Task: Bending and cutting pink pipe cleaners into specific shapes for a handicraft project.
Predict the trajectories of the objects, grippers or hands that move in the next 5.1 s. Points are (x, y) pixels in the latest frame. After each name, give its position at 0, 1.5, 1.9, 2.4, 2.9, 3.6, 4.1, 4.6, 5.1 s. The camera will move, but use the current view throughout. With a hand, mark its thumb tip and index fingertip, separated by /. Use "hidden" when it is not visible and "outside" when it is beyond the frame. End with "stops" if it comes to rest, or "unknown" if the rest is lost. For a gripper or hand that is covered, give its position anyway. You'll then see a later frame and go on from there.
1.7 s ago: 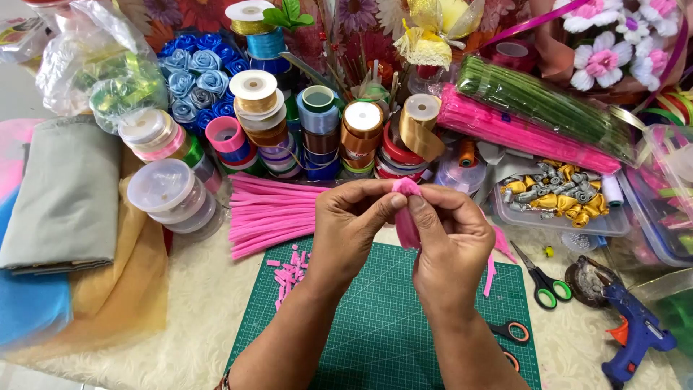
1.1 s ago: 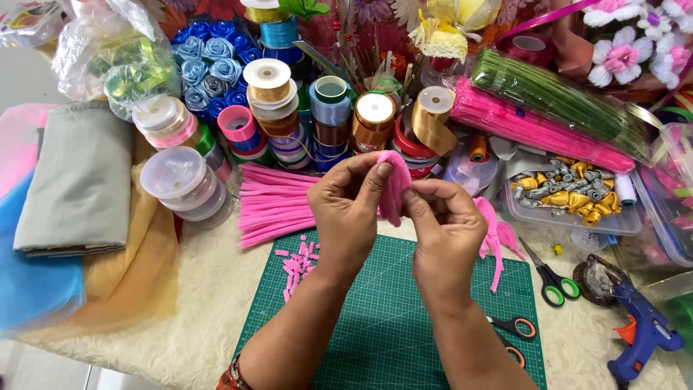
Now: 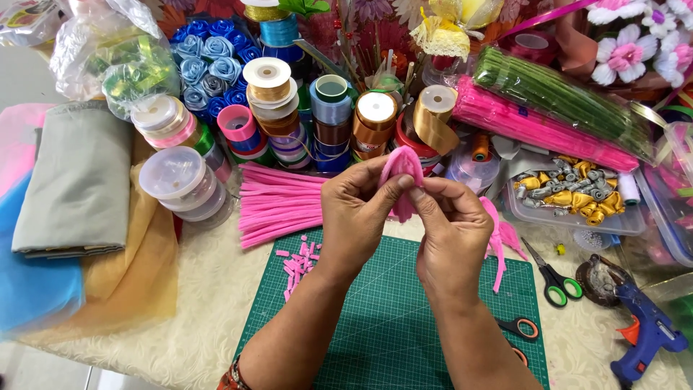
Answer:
pink pipe cleaner petal with stem: (403, 182) (423, 165) (413, 162) (405, 159) (395, 158) (381, 164) (388, 225) stops
left hand: (411, 173)/(403, 152) (423, 179)/(420, 170) (428, 181)/(414, 170) (420, 182)/(404, 163) (416, 182)/(398, 161) (408, 183)/(397, 169) (398, 223)/(404, 220) (400, 225)/(404, 233) (405, 224)/(390, 241)
right hand: (414, 187)/(425, 180) (428, 189)/(440, 177) (419, 187)/(429, 175) (415, 187)/(421, 177) (404, 190)/(414, 177) (407, 181)/(407, 180) (407, 219)/(399, 224) (402, 222)/(391, 212) (418, 212)/(410, 211)

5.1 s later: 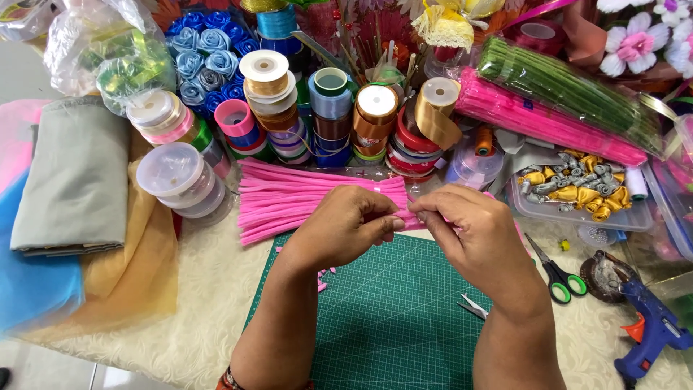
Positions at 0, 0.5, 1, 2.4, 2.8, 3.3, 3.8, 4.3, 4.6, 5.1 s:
pink pipe cleaner petal with stem: (391, 222) (392, 219) (387, 219) (403, 183) (407, 192) (422, 250) (432, 266) (421, 221) (423, 254) (432, 221)
left hand: (407, 221)/(391, 238) (399, 217)/(390, 236) (398, 216)/(397, 228) (398, 181)/(410, 180) (408, 182)/(426, 192) (430, 243)/(430, 268) (441, 258)/(440, 283) (432, 206)/(435, 217) (440, 236)/(451, 244) (441, 207)/(439, 197)
right hand: (419, 210)/(411, 209) (399, 226)/(396, 209) (399, 217)/(399, 208) (405, 183)/(415, 182) (423, 189)/(427, 192) (443, 237)/(439, 223) (449, 252)/(450, 248) (431, 201)/(437, 206) (439, 232)/(432, 230) (445, 184)/(442, 197)

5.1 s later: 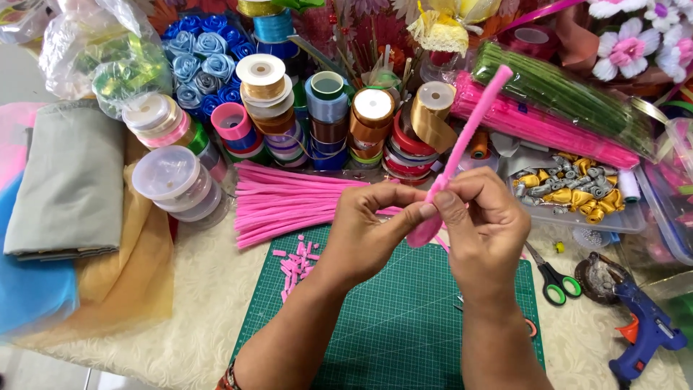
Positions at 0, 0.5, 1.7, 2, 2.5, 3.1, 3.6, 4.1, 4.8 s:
pink pipe cleaner petal with stem: (428, 222) (420, 188) (426, 196) (420, 153) (366, 145) (418, 182) (416, 184) (418, 182) (423, 184)
left hand: (436, 208)/(435, 199) (418, 197)/(416, 196) (429, 202)/(429, 202) (411, 189)/(388, 136) (387, 163)/(381, 150) (420, 192)/(423, 192) (418, 190)/(420, 194) (418, 190)/(421, 195) (416, 195)/(425, 193)
right hand: (440, 186)/(437, 199) (428, 185)/(428, 190) (439, 184)/(433, 186) (476, 175)/(477, 170) (483, 170)/(485, 163) (439, 182)/(432, 190) (432, 185)/(424, 192) (431, 186)/(425, 189) (436, 184)/(428, 187)

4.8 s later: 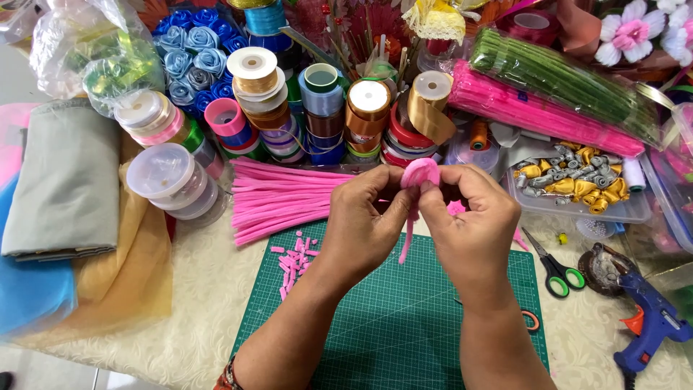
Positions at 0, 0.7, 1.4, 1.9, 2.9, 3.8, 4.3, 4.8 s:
pink pipe cleaner petal with stem: (419, 178) (424, 183) (427, 188) (428, 189) (426, 195) (425, 189) (424, 194) (409, 174)
left hand: (412, 189)/(421, 187) (414, 190)/(422, 188) (418, 194)/(425, 193) (410, 192)/(418, 192) (405, 197)/(411, 200) (426, 213)/(424, 212) (429, 217)/(425, 215) (421, 191)/(417, 178)
right hand: (432, 177)/(424, 180) (415, 182)/(412, 185) (417, 186)/(416, 193) (426, 183)/(421, 186) (422, 184)/(416, 185) (436, 162)/(438, 171) (430, 166)/(438, 167) (422, 178)/(418, 180)

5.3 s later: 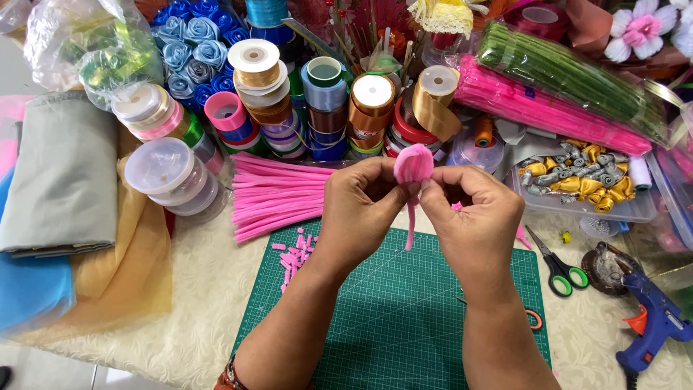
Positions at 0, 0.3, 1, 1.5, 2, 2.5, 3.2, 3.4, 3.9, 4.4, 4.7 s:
pink pipe cleaner petal with stem: (414, 168) (414, 170) (417, 174) (423, 180) (416, 187) (409, 181) (420, 190) (421, 192) (421, 202) (419, 201) (418, 193)
left hand: (425, 183)/(423, 176) (423, 185)/(421, 176) (431, 191)/(424, 184) (430, 205)/(432, 190) (420, 178)/(423, 177) (415, 176)/(419, 179) (414, 185)/(418, 183) (416, 190)/(420, 180) (415, 201)/(422, 186) (411, 198)/(417, 188) (411, 185)/(417, 180)
right hand: (431, 180)/(425, 184) (433, 183)/(427, 186) (431, 171)/(431, 175) (441, 164)/(438, 171) (434, 170)/(429, 173) (423, 183)/(419, 183) (434, 187)/(425, 194) (431, 191)/(425, 195) (425, 200)/(422, 202) (425, 197)/(424, 200) (428, 193)/(422, 193)

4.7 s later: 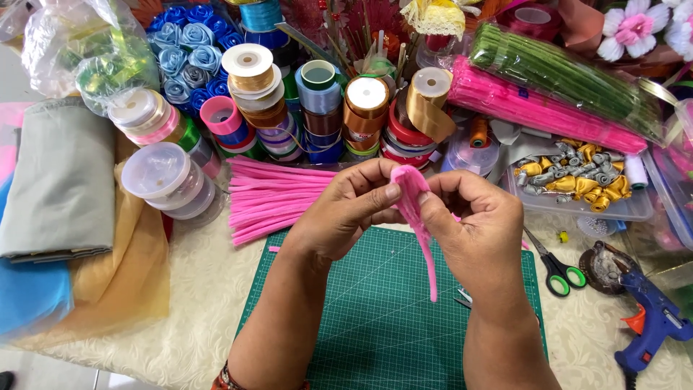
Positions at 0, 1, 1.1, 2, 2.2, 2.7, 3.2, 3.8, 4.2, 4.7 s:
pink pipe cleaner petal with stem: (410, 194) (420, 194) (419, 192) (437, 192) (439, 189) (443, 187) (453, 181) (449, 178) (447, 183) (451, 185)
left hand: (403, 186)/(410, 181) (411, 189)/(415, 180) (408, 189)/(414, 178) (433, 207)/(441, 210) (430, 205)/(434, 206) (430, 209)/(428, 211) (426, 202)/(432, 203) (424, 194)/(425, 206) (425, 203)/(420, 218) (423, 213)/(431, 216)
right hand: (420, 194)/(414, 194) (420, 179)/(416, 183) (422, 177)/(418, 179) (448, 163)/(453, 161) (439, 170)/(444, 175) (450, 159)/(462, 172) (426, 178)/(434, 178) (435, 168)/(451, 180) (458, 164)/(469, 162) (461, 163)/(473, 164)

